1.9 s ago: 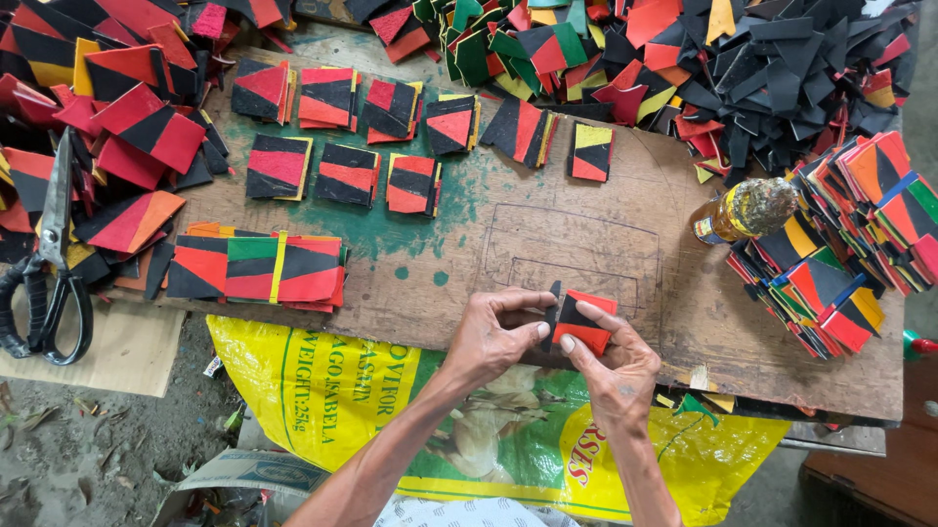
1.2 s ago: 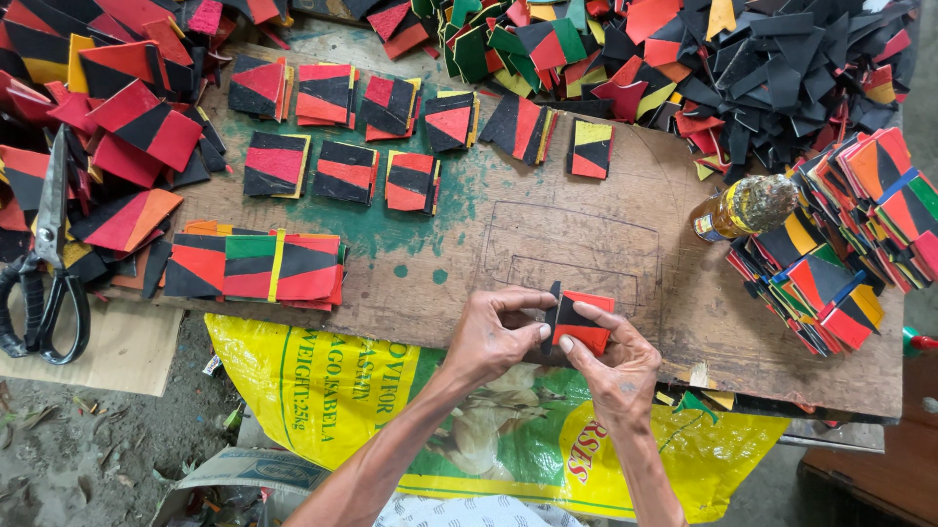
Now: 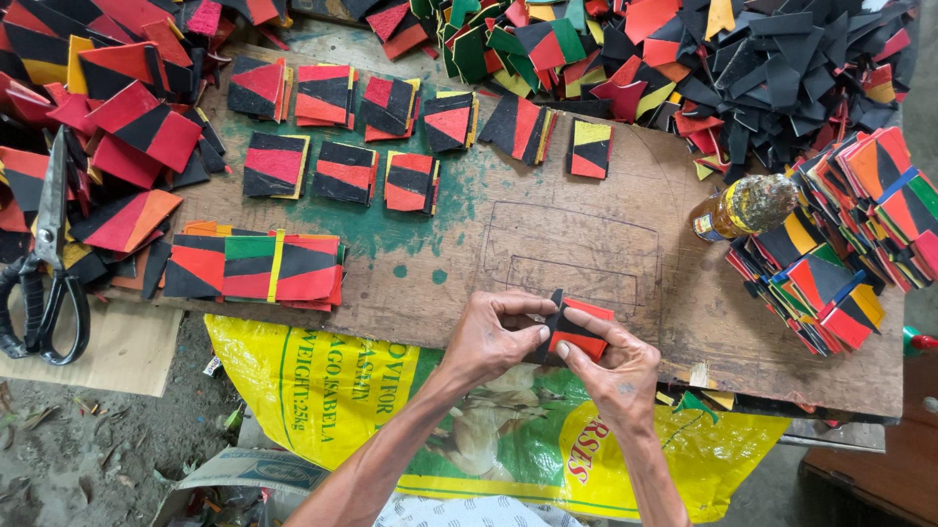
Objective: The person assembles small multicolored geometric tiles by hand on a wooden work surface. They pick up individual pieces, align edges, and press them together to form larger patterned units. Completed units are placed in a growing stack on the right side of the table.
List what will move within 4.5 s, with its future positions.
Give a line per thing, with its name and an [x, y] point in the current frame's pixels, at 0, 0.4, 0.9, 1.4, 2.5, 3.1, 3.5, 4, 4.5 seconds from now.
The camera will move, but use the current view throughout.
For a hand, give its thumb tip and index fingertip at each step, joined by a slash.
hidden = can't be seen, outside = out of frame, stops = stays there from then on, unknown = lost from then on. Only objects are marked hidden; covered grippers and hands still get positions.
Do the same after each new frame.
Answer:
narrow black strip: [551, 325] [551, 326] [549, 322] [543, 330] [536, 333] stops
left hand: [543, 333]/[554, 310] [550, 335]/[554, 313] [553, 327]/[555, 306] [541, 323]/[549, 299] [540, 312]/[534, 278] [536, 309]/[536, 284] [536, 307]/[537, 282] [539, 312]/[535, 284] [543, 310]/[541, 291]
right hand: [563, 349]/[571, 312] [562, 350]/[570, 315] [564, 332]/[572, 308] [561, 337]/[565, 312] [560, 324]/[571, 307] [560, 323]/[570, 311] [561, 323]/[573, 309] [561, 322]/[573, 312] [552, 319]/[563, 308]

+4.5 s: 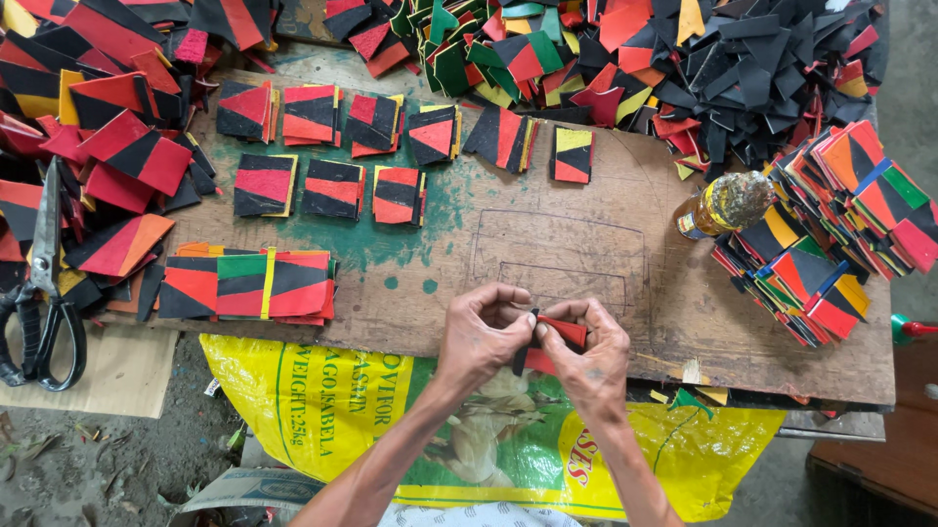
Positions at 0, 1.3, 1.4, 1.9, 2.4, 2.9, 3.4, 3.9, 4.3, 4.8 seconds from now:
red tile with black stripe: [558, 347] [589, 295] [632, 287] [646, 271] [637, 267] [629, 275] [604, 280] stops
narrow black strip: [525, 344] [563, 286] [599, 285] [613, 269] [605, 265] [598, 269] [573, 276] stops
black and red tile with green/yellow end: [572, 155] [572, 155] [572, 155] [586, 150] [575, 155] [513, 278] [532, 275] [537, 273] [541, 274] [533, 268]
left hand: [531, 317]/[529, 299] [570, 291]/[554, 261] [569, 260]/[558, 216] [586, 149]/[615, 90] [584, 154]/[589, 143] [524, 291]/[524, 273] [537, 319]/[531, 262] [536, 296]/[538, 260] [534, 295]/[538, 259] [531, 287]/[513, 246]
right hand: [540, 326]/[551, 314] [584, 296]/[588, 279] [618, 288]/[628, 275] [634, 275]/[639, 260] [624, 275]/[627, 259] [612, 283]/[621, 265] [586, 298]/[598, 273] [576, 301]/[590, 271] stops

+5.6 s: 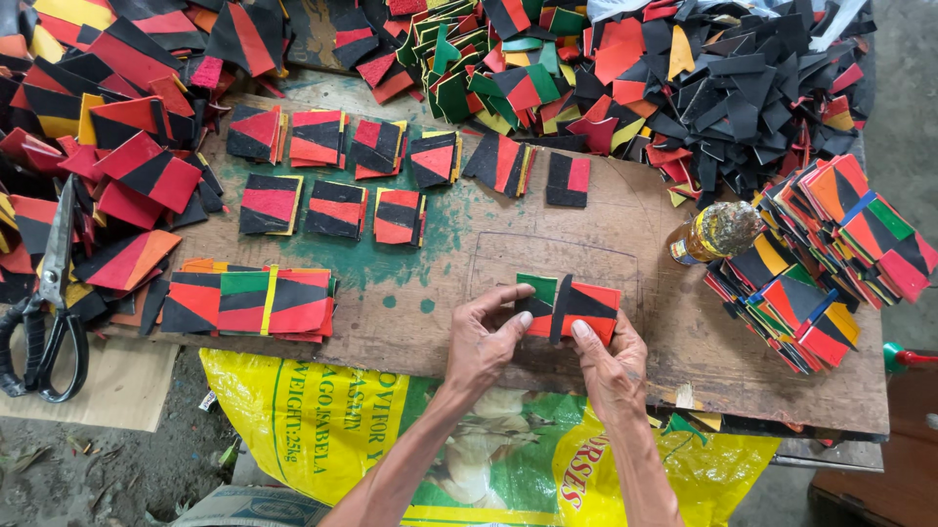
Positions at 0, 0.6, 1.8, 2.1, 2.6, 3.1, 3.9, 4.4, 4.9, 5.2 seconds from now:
red tile with black stripe: [591, 313] [590, 314] [589, 317] [597, 319] [594, 331] [602, 332] [613, 337] [580, 345] [580, 332] [579, 333]
narrow black strip: [560, 309] [560, 310] [558, 310] [569, 312] [561, 325] [567, 331] [538, 336] [534, 322] [545, 329] [545, 329]
black and red tile with green/yellow end: [535, 305] [537, 305] [534, 306] [495, 292] stops
left hand: [528, 316]/[530, 289] [526, 317]/[524, 275] [514, 299]/[514, 270] [481, 303]/[476, 264] [555, 347]/[550, 354] [556, 356]/[556, 367] [526, 337]/[520, 328] [534, 324]/[523, 289] [538, 352]/[549, 315] [539, 351]/[549, 315]
right hand: [579, 326]/[583, 302] [580, 325]/[582, 302] [628, 317]/[588, 307] [612, 323]/[599, 311] [569, 340]/[577, 324] [580, 331]/[584, 327] [605, 348]/[604, 333] [571, 354]/[572, 349] [573, 347]/[572, 335] [571, 348]/[570, 336]

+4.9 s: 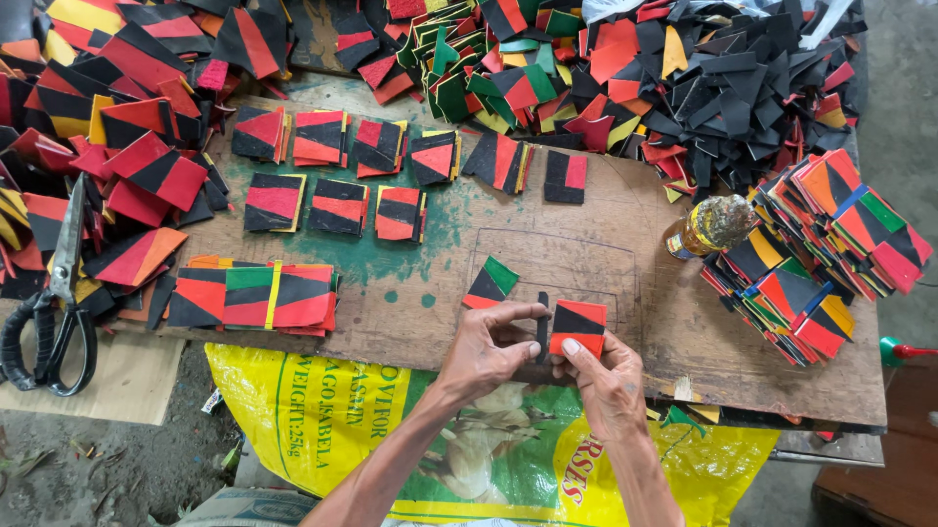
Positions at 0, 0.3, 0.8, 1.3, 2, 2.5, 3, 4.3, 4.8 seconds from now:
red tile with black stripe: [577, 329] [576, 331] [577, 332] [577, 334] [576, 334] [575, 335] [577, 336] [569, 363] [568, 362]
narrow black strip: [542, 326] [543, 327] [543, 327] [542, 327] [542, 327] [541, 327] [543, 328] [538, 344] [538, 347]
right hand: [570, 344]/[569, 332] [568, 346]/[567, 334] [568, 346]/[567, 336] [561, 350]/[564, 337] [559, 351]/[564, 333] [559, 351]/[563, 333] [558, 352]/[564, 331] [557, 356]/[560, 329] [551, 358]/[555, 332]

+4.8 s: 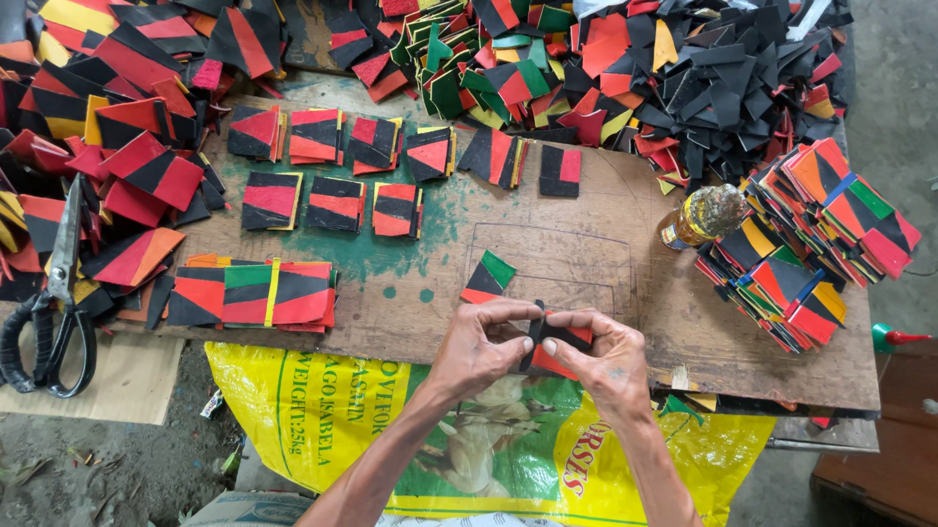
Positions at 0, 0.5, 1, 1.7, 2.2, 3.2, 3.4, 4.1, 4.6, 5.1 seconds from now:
red tile with black stripe: [563, 350] [560, 350] [557, 348] [556, 352] [555, 354] [555, 360] [553, 364] [564, 336] [595, 335] [607, 322]
narrow black strip: [533, 335] [528, 337] [524, 344] [524, 348] [523, 348] [523, 351] [521, 355] [532, 334] [564, 328] [576, 320]
left hand: [527, 343]/[539, 315] [527, 337]/[536, 315] [524, 338]/[531, 310] [527, 337]/[529, 313] [526, 329]/[529, 311] [527, 327]/[517, 301] [530, 331]/[524, 310] [535, 335]/[525, 311] [538, 304]/[524, 280] [500, 293]/[493, 261]
right hand: [547, 346]/[549, 321] [545, 347]/[548, 323] [547, 338]/[554, 313] [546, 339]/[550, 318] [547, 337]/[550, 320] [544, 338]/[550, 327] [540, 341]/[546, 331] [554, 336]/[569, 308] [586, 336]/[588, 322] [594, 334]/[600, 322]

